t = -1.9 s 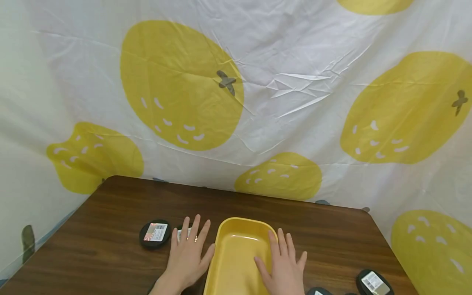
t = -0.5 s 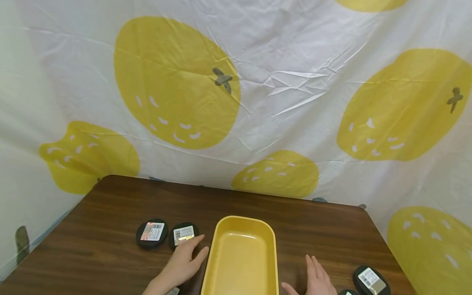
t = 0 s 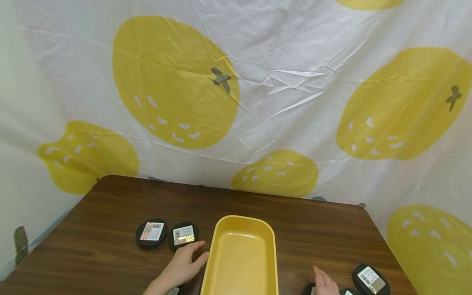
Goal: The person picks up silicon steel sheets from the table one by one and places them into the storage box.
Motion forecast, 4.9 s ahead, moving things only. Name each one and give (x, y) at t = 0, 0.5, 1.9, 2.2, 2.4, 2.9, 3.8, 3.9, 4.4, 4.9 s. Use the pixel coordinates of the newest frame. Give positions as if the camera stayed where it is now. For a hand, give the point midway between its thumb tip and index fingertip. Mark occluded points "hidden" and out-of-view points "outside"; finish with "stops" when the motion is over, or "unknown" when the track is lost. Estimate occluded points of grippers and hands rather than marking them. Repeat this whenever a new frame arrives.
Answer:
black round silicon steel sheet with label: (310, 290) (310, 290) hidden hidden (303, 269) (289, 249) (255, 226) (252, 226) (242, 227) (237, 230)
left hand: (207, 241) (210, 243) (212, 249) stops

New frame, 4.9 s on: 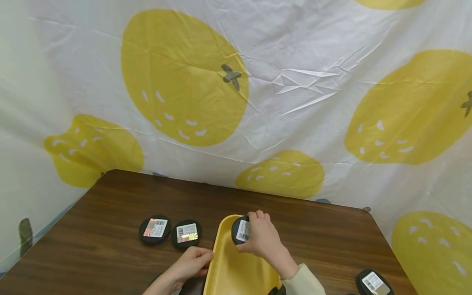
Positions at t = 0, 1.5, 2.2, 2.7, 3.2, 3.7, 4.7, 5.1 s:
black round silicon steel sheet with label: (243, 231) (237, 239) (238, 244) (240, 245) (240, 246) (245, 246) stops
right hand: (239, 225) (232, 235) (234, 241) (237, 241) (237, 241) (236, 242) (249, 231) (254, 229)

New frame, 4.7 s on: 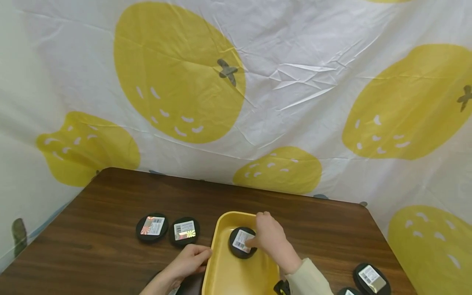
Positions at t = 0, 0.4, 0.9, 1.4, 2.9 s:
right hand: (247, 228) (252, 226) (262, 227) (274, 226) (311, 252)

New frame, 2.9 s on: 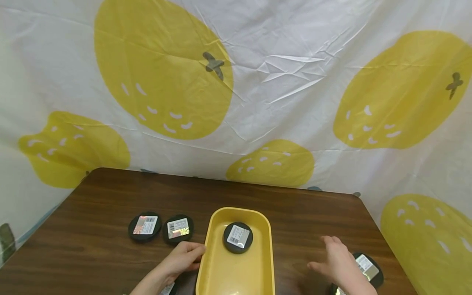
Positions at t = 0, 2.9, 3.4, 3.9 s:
black round silicon steel sheet with holographic label: (340, 289) hidden hidden (345, 278)

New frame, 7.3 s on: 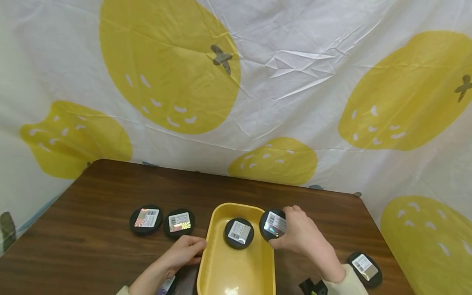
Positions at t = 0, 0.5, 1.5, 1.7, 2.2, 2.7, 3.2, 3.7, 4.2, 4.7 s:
black round silicon steel sheet with holographic label: (274, 225) (261, 223) (242, 224) (241, 227) (240, 227) stops
right hand: (271, 223) (258, 221) (242, 225) (241, 227) (240, 230) (240, 230) (239, 230) (236, 230) stops

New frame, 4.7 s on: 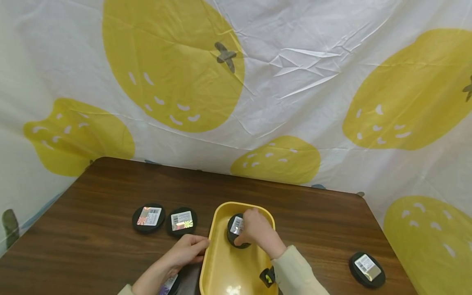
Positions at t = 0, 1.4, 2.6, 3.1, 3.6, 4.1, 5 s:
right hand: (238, 228) (244, 223) (274, 211) (284, 214) (298, 219) (311, 222) (332, 231)

